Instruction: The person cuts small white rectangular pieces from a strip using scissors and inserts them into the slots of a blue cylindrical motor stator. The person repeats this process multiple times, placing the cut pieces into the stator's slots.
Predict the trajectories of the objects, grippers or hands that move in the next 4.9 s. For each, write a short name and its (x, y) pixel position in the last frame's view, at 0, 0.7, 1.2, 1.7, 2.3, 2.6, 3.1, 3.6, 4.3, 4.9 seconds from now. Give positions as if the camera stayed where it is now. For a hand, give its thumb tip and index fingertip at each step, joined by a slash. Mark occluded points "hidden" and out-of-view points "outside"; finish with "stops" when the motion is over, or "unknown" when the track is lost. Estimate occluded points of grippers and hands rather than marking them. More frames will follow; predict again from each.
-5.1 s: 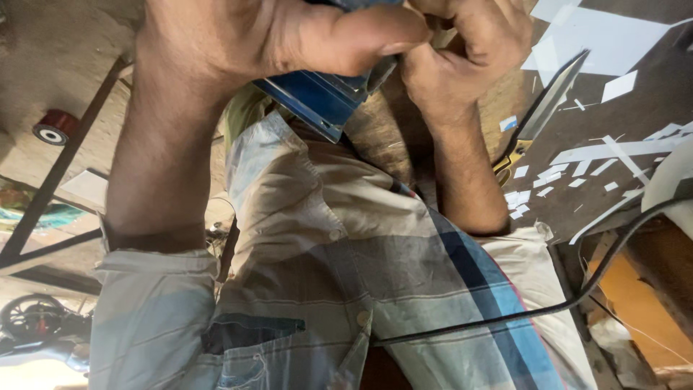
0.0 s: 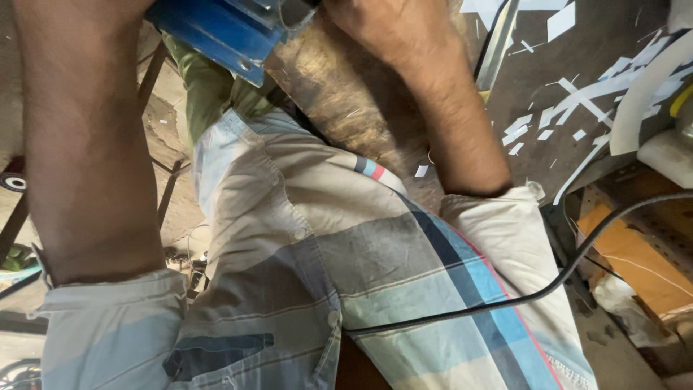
white insulation paper sheet: hidden hidden outside outside (565, 14) (351, 71) (366, 140) (350, 145) (352, 172) (343, 170)
small flat white paper rectangle: hidden hidden outside (304, 29) (309, 6) (324, 45) (340, 87) (329, 94) (331, 141) (319, 141)

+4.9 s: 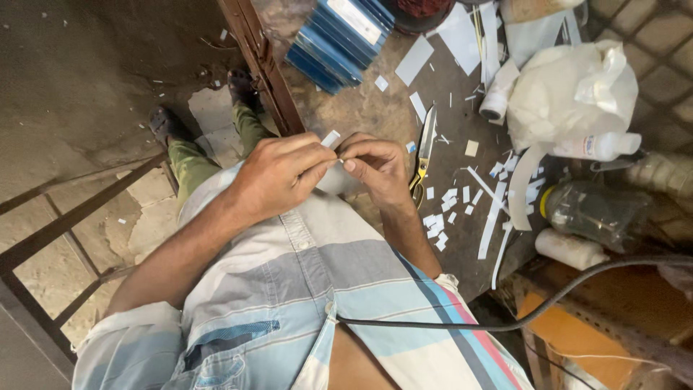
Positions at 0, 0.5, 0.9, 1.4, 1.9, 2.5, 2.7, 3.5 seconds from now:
white insulation paper sheet: (337, 179) (318, 162) (312, 171) (296, 151) (288, 145) (288, 152) (295, 152) (296, 151)
small flat white paper rectangle: (330, 139) (300, 118) (295, 120) (281, 102) hidden hidden hidden hidden
left hand: (329, 167)/(333, 159) (308, 157)/(306, 143) (297, 150)/(295, 146) (285, 129)/(292, 123) (274, 133)/(277, 127) (273, 138)/(280, 132) stops
right hand: (344, 165)/(343, 161) (319, 150)/(318, 148) (308, 152)/(303, 150) (292, 126)/(292, 127) (290, 119)/(287, 118) (292, 124)/(290, 125) (303, 126)/(297, 123) (305, 128)/(300, 125)

